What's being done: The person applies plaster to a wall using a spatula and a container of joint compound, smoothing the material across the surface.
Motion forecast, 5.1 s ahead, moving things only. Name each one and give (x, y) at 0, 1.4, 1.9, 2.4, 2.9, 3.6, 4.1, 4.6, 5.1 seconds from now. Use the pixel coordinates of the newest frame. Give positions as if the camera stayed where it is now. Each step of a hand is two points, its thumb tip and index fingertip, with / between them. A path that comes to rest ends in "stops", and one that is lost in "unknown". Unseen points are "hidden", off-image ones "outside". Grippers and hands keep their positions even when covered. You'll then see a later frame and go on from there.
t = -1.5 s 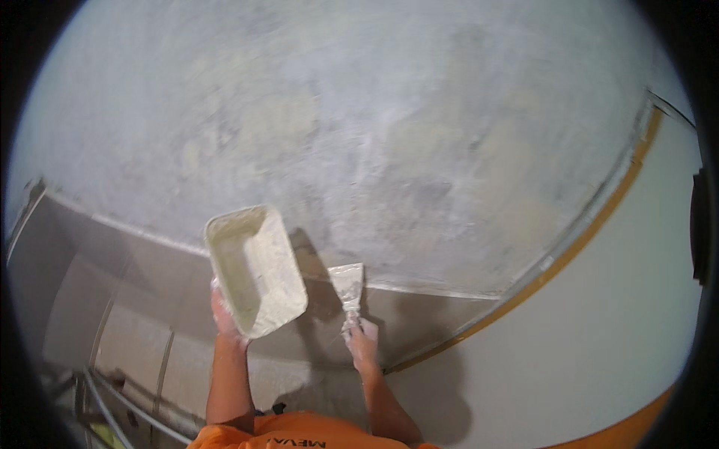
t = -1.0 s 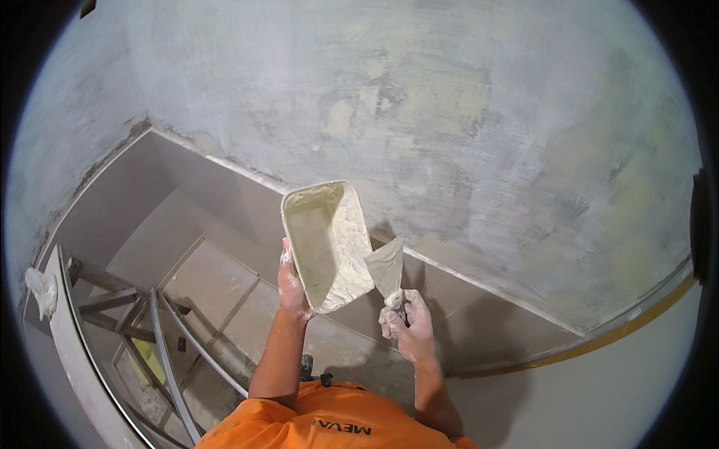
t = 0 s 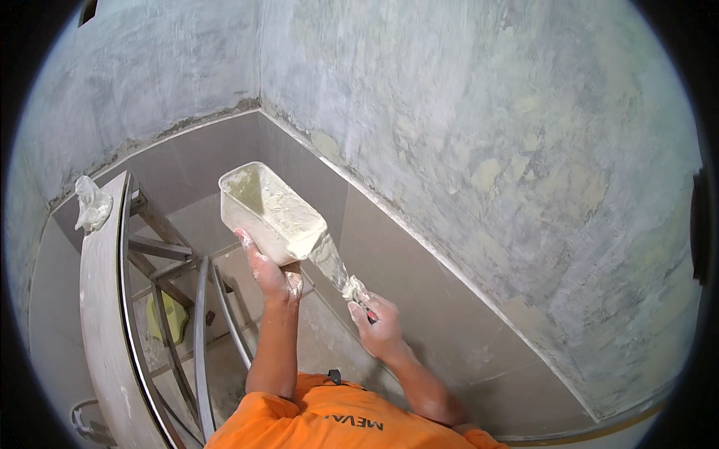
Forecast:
white plastic plaster tub: (271, 213) (288, 217) (397, 166) (552, 209) (585, 239) (612, 273) (623, 231) (649, 227) (674, 245)
putty knife with black and red handle: (346, 283) (373, 248) (468, 283) (618, 297) (617, 297) (608, 321) (625, 315) hidden hidden
left hand: (237, 234)/(261, 211) (253, 233)/(279, 213) (353, 174)/(384, 157) (515, 191)/(534, 189) (565, 211)/(578, 212) (620, 232)/(616, 239) (624, 191)/(622, 204) (645, 178)/(641, 194) (676, 204)/(668, 216)
right hand: (353, 307)/(355, 297) (364, 272)/(379, 264) (463, 302)/(480, 289) (628, 327)/(629, 323) (624, 328)/(631, 330) (624, 334)/(627, 330) (641, 334)/(633, 328) unknown

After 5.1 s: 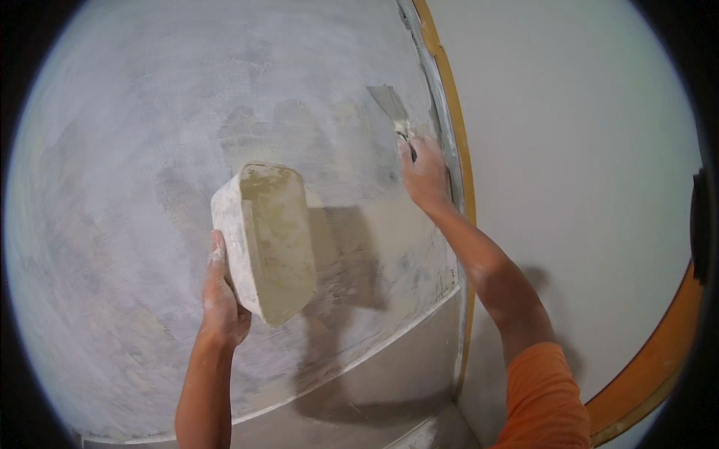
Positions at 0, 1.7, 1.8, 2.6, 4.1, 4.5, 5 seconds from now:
white plastic plaster tub: (265, 241) (296, 252) (294, 250) (296, 239) (322, 255) (316, 282) (319, 338)
putty knife with black and red handle: (399, 121) (399, 210) (404, 217) (416, 209) (418, 148) (402, 218) (423, 223)
left hand: (212, 237)/(243, 229) (246, 260)/(272, 238) (244, 259)/(270, 237) (244, 244)/(269, 230) (276, 265)/(303, 243) (285, 297)/(303, 275) (283, 357)/(298, 335)
right hand: (401, 146)/(407, 137) (403, 237)/(408, 214) (407, 239)/(412, 218) (420, 229)/(424, 210) (428, 172)/(431, 159) (408, 240)/(413, 220) (433, 246)/(435, 231)

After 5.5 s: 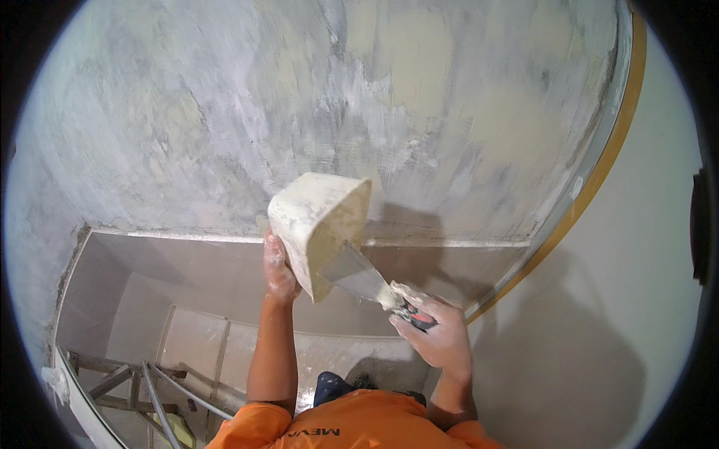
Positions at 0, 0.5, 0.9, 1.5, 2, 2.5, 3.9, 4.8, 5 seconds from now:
white plastic plaster tub: (318, 228) (346, 243) (337, 231) (362, 226) (386, 213) (405, 208) (401, 196) (386, 210) (378, 208)
putty knife with black and red handle: (382, 292) (376, 313) (411, 330) (511, 229) (600, 133) (592, 182) (530, 247) (532, 269) (512, 287)
left hand: (267, 236)/(294, 213) (302, 234)/(322, 223) (295, 219)/(323, 209) (312, 215)/(352, 207) (318, 191)/(375, 178) (329, 184)/(393, 175) (331, 180)/(387, 174) (324, 204)/(372, 195) (313, 204)/(362, 192)
right hand: (398, 322)/(402, 290) (392, 336)/(392, 322) (424, 343)/(420, 329) (519, 262)/(506, 253) (589, 162)/(591, 156) (576, 204)/(590, 196) (522, 278)/(538, 265) (493, 298)/(498, 289) (464, 319)/(471, 310)

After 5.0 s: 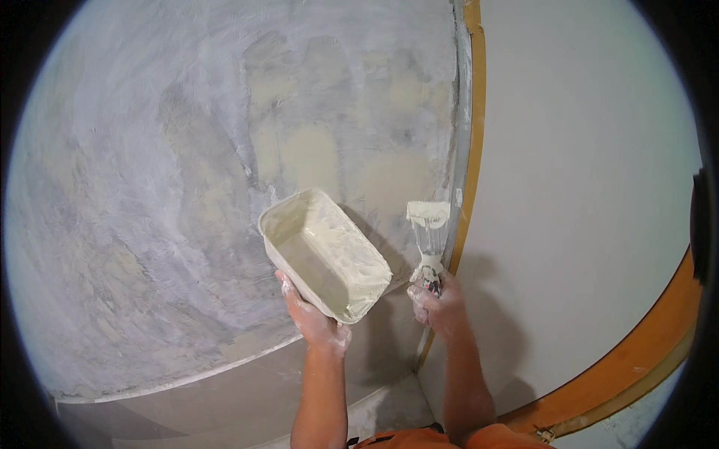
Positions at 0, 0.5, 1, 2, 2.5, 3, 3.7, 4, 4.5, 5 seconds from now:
white plastic plaster tub: (324, 254) (323, 284) (328, 292) (283, 349) (283, 339) (295, 323) (334, 313) (331, 310) (319, 327) (322, 323)
putty knife with black and red handle: (430, 253) (389, 313) (435, 322) (367, 343) (355, 347) (359, 343) (390, 301) (375, 323) (364, 330) (362, 348)
left hand: (283, 273)/(306, 249) (289, 319)/(302, 291) (296, 324)/(306, 298) (267, 371)/(258, 351) (265, 367)/(265, 343) (281, 349)/(280, 335) (302, 331)/(314, 309) (304, 332)/(311, 312) (286, 344)/(297, 322) (294, 340)/(304, 321)
right hand: (414, 288)/(415, 281) (376, 330)/(395, 309) (419, 341)/(427, 337) (380, 350)/(378, 341) (372, 356)/(371, 356) (375, 342)/(374, 357) (399, 321)/(394, 315) (386, 338)/(384, 325) (385, 336)/(383, 323) (377, 355)/(377, 355)

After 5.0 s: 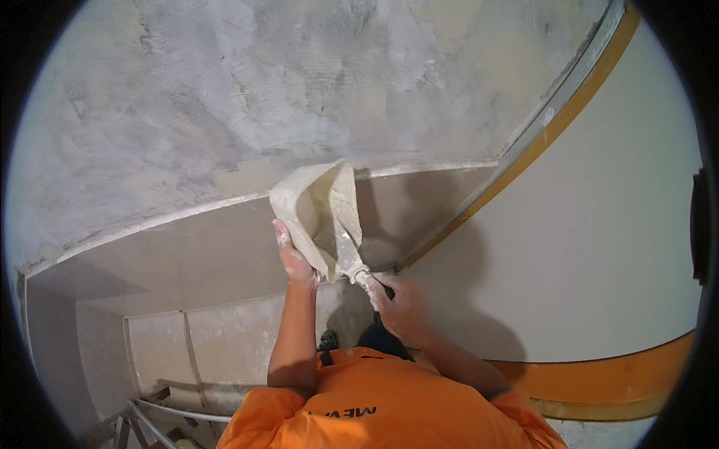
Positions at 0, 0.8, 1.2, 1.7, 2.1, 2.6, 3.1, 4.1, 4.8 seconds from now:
white plastic plaster tub: (317, 213) (322, 204) (298, 204) (258, 202) (278, 222) (294, 223) (291, 215) (300, 201) (368, 179)
putty knife with black and red handle: (356, 266) (388, 213) (347, 260) (368, 282) (392, 271) (359, 273) (369, 270) (368, 276) (470, 200)
left hand: (272, 224)/(294, 203) (275, 218)/(302, 199) (250, 221)/(279, 198) (219, 228)/(239, 200) (232, 238)/(248, 207) (244, 237)/(264, 210) (248, 225)/(266, 203) (258, 229)/(268, 206) (298, 192)/(339, 178)
right hand: (372, 283)/(370, 283) (389, 254)/(387, 247) (369, 290)/(367, 266) (389, 304)/(389, 286) (409, 300)/(416, 274) (390, 305)/(384, 285) (400, 285)/(391, 265) (394, 284)/(376, 283) (489, 220)/(464, 215)

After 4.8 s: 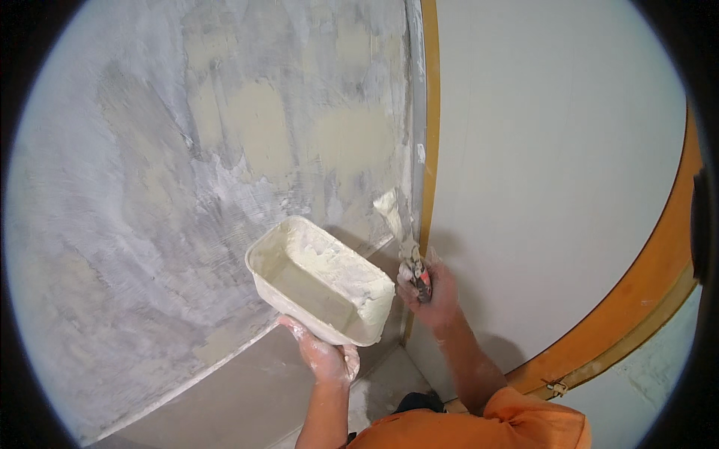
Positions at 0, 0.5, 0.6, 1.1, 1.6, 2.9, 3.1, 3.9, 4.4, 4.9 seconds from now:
white plastic plaster tub: (321, 281) (317, 276) (317, 274) (285, 245) (309, 243) (290, 242) (292, 242) (296, 250) (275, 263) (265, 256)
putty knife with black and red handle: (406, 247) (391, 219) (394, 216) (403, 129) (386, 168) (399, 200) (439, 129) (403, 93) (370, 113) (377, 89)
left hand: (277, 318)/(301, 291) (286, 311)/(312, 280) (285, 310)/(309, 278) (275, 280)/(273, 250) (273, 277)/(298, 246) (256, 277)/(278, 244) (258, 280)/(280, 246) (262, 281)/(280, 250) (266, 304)/(261, 275) (260, 302)/(252, 268)
right hand: (430, 250)/(408, 260) (419, 237)/(398, 239) (422, 235)/(400, 238) (408, 152)/(406, 146) (380, 193)/(393, 180) (395, 226)/(411, 206) (432, 153)/(448, 139) (396, 122)/(412, 113) (370, 148)/(383, 123) (375, 127)/(390, 93)

